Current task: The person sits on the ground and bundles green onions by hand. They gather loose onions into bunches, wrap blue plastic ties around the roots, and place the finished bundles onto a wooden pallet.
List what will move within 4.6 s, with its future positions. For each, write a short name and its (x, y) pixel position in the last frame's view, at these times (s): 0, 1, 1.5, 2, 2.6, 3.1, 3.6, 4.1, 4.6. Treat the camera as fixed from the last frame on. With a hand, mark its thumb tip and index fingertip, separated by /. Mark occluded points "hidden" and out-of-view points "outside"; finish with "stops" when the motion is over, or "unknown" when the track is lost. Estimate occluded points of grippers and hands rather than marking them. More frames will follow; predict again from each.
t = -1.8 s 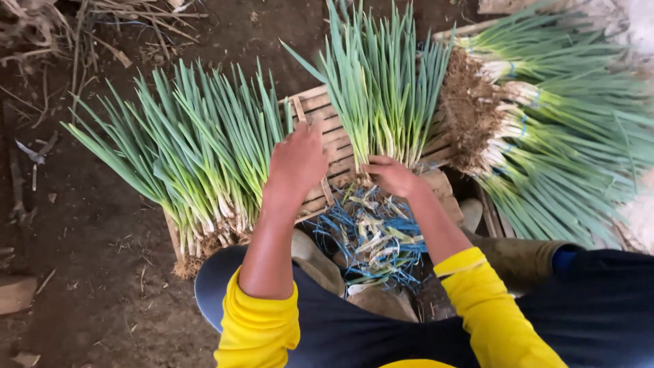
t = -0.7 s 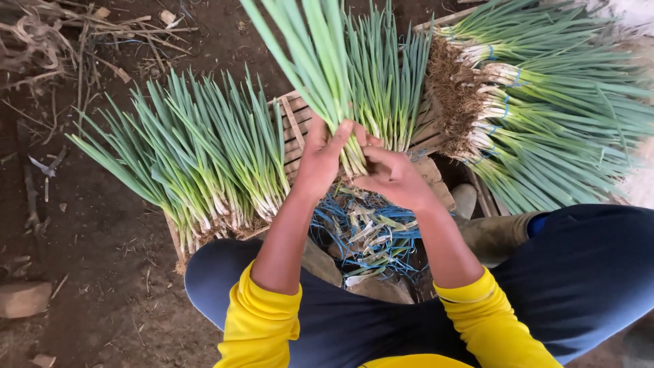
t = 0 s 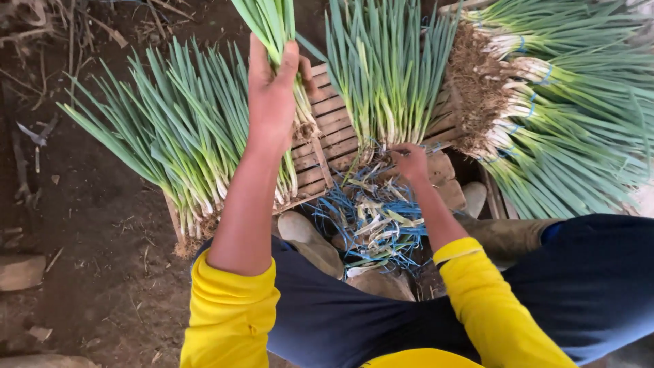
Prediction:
large bunch of green onions: (276, 31) (251, 28) (243, 34) (229, 37) (195, 46) (126, 70) (144, 68) (156, 61) (174, 48)
left hand: (293, 48)/(255, 23) (272, 43)/(263, 21) (263, 44)/(244, 21) (245, 44)/(233, 19) (211, 48)/(197, 22) (155, 88)/(118, 75) (165, 77)/(131, 70) (177, 71)/(141, 63) (195, 64)/(159, 55)
right hand: (393, 154)/(393, 149) (299, 188)/(311, 190) (284, 197)/(296, 191) (338, 156)/(335, 139) (279, 198)/(286, 196) (240, 200)/(254, 187) (271, 178)/(280, 181) (240, 188)/(253, 158) (260, 175)/(268, 157)

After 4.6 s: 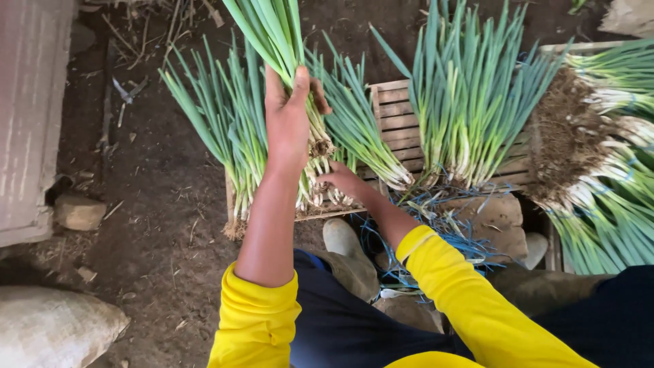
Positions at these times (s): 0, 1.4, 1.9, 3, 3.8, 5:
large bunch of green onions: (284, 51) (401, 107) (440, 118) (436, 105) (528, 162) (551, 144)
left hand: (303, 71)/(266, 54) (420, 159)/(410, 147) (443, 170)/(419, 160) (465, 169)/(407, 153) (473, 234)/(474, 224) (475, 240)/(466, 206)
right hand: (318, 180)/(326, 162) (490, 187)/(494, 162) (452, 222)/(461, 184) (446, 227)/(450, 189) (465, 206)/(462, 180) (489, 181)/(495, 172)

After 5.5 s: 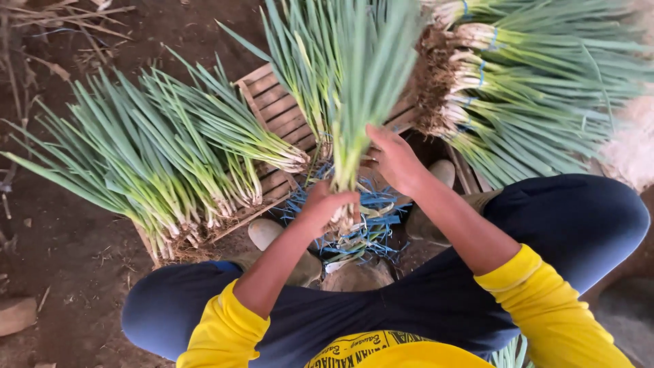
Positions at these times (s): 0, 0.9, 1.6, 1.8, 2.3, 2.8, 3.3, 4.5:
large bunch of green onions: (363, 97) (293, 99) (292, 72) (296, 72) (305, 68) (275, 67) (264, 60) (295, 60)
blue plastic tie: hidden hidden (349, 129) (343, 133) (331, 152) (318, 161) hidden (360, 128)
left hand: (355, 198)/(352, 197) (322, 157)/(321, 156) (318, 159)/(318, 159) (319, 159)/(318, 154) (323, 157)/(316, 141) (309, 151)/(283, 133) (304, 136)/(280, 116) (319, 153)/(301, 145)
right hand: (366, 127)/(357, 128) (352, 180)/(358, 178) (359, 137)/(362, 134) (355, 139)/(351, 135) (327, 156)/(325, 155) (328, 166)/(323, 165) (332, 203)/(337, 199) (365, 139)/(359, 141)

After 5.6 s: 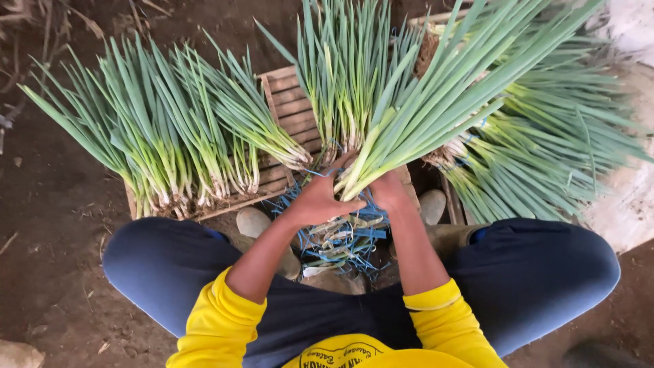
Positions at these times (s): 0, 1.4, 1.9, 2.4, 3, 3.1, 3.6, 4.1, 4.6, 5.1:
large bunch of green onions: (424, 118) (346, 105) (345, 104) (351, 121) stops
blue plastic tie: hidden (332, 163) (342, 172) (341, 185) (341, 188) stops
left hand: (363, 208)/(351, 153) (344, 172)/(341, 174) (343, 180)/(333, 180) (345, 188)/(325, 181) (332, 183)/(326, 180) (333, 184)/(328, 180) (333, 190)/(333, 187) stops
right hand: (360, 168)/(358, 162) (350, 168)/(349, 163) (348, 174)/(345, 168) (346, 185)/(345, 181) (344, 189)/(347, 183) (345, 190)/(347, 184) (347, 191)/(347, 187) stops

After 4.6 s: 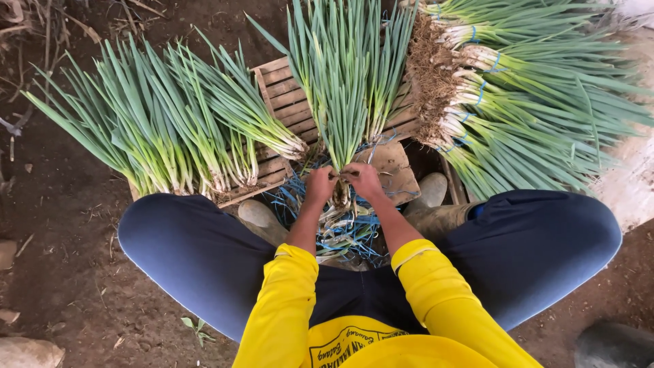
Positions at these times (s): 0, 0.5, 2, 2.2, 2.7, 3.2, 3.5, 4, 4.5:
right hand: (343, 173)/(341, 169) (345, 175)/(341, 169) (347, 176)/(344, 172) (346, 179)/(344, 171) (343, 178)/(342, 173) (345, 178)/(345, 177) (340, 183)/(350, 184) stops

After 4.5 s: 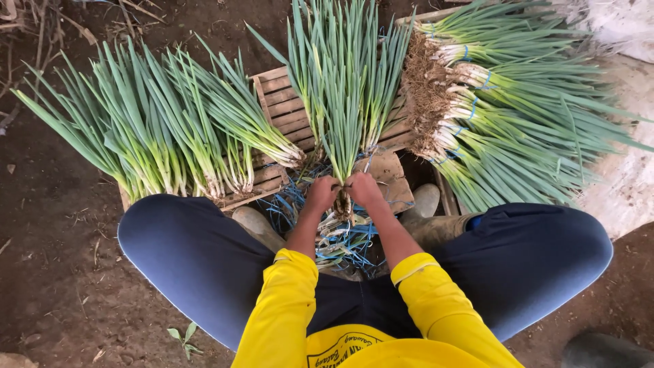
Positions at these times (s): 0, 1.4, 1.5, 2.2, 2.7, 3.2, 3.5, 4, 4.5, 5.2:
right hand: (346, 189)/(349, 190) (352, 192)/(358, 192) (352, 193)/(362, 194) (344, 187)/(344, 185) (346, 185)/(346, 183) (347, 186)/(346, 185) (346, 186)/(353, 181) (348, 185)/(347, 182) (349, 186)/(349, 183) (347, 191)/(345, 188)

